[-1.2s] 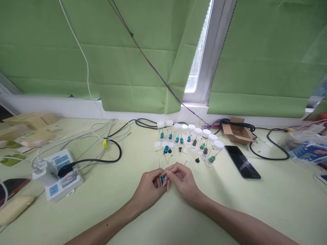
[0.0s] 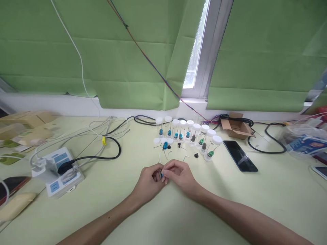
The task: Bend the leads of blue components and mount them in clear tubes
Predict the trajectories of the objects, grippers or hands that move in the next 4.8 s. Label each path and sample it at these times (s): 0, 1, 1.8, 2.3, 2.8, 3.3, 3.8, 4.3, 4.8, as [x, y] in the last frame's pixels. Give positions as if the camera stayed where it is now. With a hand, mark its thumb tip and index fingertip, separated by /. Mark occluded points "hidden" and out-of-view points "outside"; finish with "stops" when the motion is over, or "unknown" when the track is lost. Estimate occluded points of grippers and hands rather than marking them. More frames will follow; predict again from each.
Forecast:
right hand: [164, 172]/[165, 174] [166, 169]/[164, 169] [168, 167]/[173, 175] [166, 170]/[165, 167] [164, 171]/[167, 174] [166, 166]/[170, 174] [165, 168]/[164, 174] [163, 173]/[164, 176] [166, 172]/[167, 178]

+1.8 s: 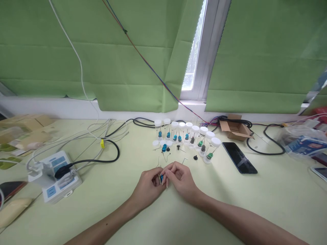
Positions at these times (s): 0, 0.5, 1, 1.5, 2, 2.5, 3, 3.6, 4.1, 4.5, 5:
blue metal component with bent wire leads: [161, 178] [160, 178] [162, 179] [162, 178] [162, 179] [161, 180] [162, 180] [163, 179] [162, 179] [162, 177] [158, 172]
left hand: [165, 182]/[163, 185] [165, 180]/[163, 184] [164, 181]/[165, 184] [164, 181]/[166, 183] [163, 180]/[164, 185] [162, 181]/[165, 186] [164, 181]/[164, 186] [164, 181]/[166, 184] [163, 181]/[166, 184] [164, 179]/[167, 181] [164, 173]/[163, 171]
right hand: [167, 170]/[172, 178] [164, 173]/[164, 170] [163, 174]/[166, 177] [165, 170]/[170, 177] [164, 171]/[163, 177] [162, 176]/[163, 179] [165, 176]/[167, 181] [167, 167]/[169, 174] [167, 166]/[170, 174] [168, 169]/[168, 175] [169, 166]/[169, 169]

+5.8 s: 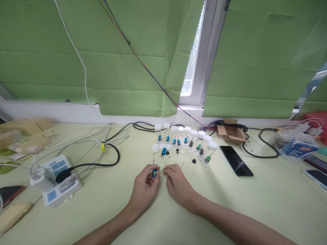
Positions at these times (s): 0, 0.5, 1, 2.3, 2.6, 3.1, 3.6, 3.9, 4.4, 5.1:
blue metal component with bent wire leads: [154, 173] [155, 173] [158, 175] [160, 175] [161, 174] [161, 173] [161, 174] [161, 174] stops
left hand: [160, 173]/[160, 170] [160, 174]/[162, 168] [164, 176]/[165, 170] [162, 177]/[158, 183] [162, 176]/[158, 182] [160, 173]/[156, 179] [160, 173]/[157, 178] [160, 174]/[157, 178] [163, 178]/[159, 183] [164, 181]/[168, 174]
right hand: [171, 179]/[161, 176] [172, 177]/[162, 176] [173, 175]/[166, 177] [226, 155]/[235, 150] [225, 155]/[234, 150] [245, 148]/[245, 152] [240, 147]/[241, 148] [244, 146]/[243, 150] [205, 163]/[203, 169] [184, 169]/[181, 161]

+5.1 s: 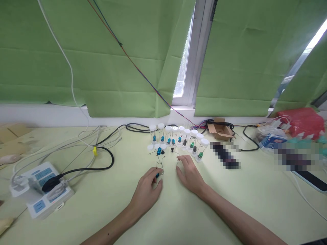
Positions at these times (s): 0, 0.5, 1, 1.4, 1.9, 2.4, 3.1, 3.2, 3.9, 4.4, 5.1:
blue metal component with bent wire leads: [157, 176] [157, 173] [155, 174] [155, 172] [155, 171] [151, 170] stops
small black pedestal base: [162, 152] [162, 152] [162, 152] [163, 152] [165, 155] [161, 166] [158, 172] [157, 172] [158, 170] stops
left hand: [161, 180]/[165, 173] [159, 176]/[161, 170] [161, 174]/[161, 172] [157, 166]/[157, 172] [157, 167]/[157, 169] [152, 165]/[153, 168] [154, 166]/[155, 170] [153, 166]/[154, 170] [153, 166]/[153, 170] [154, 166]/[152, 170] [155, 166]/[155, 170]
right hand: [180, 167]/[176, 159] [172, 158]/[168, 154] [165, 160]/[162, 153] [164, 162]/[160, 154] [167, 158]/[163, 156] [160, 169]/[158, 166] [160, 178]/[155, 173] [159, 179]/[154, 174] [160, 176]/[155, 171] [160, 175]/[155, 171] [159, 172]/[157, 169]

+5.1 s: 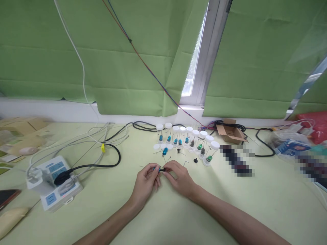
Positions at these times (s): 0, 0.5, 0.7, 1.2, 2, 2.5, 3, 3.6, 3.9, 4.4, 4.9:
right hand: [165, 173]/[163, 170] [166, 172]/[163, 170] [167, 172]/[163, 171] [167, 171]/[162, 171] [168, 174]/[162, 176] [167, 176]/[159, 176] [166, 174]/[160, 172] [165, 172]/[162, 171] stops

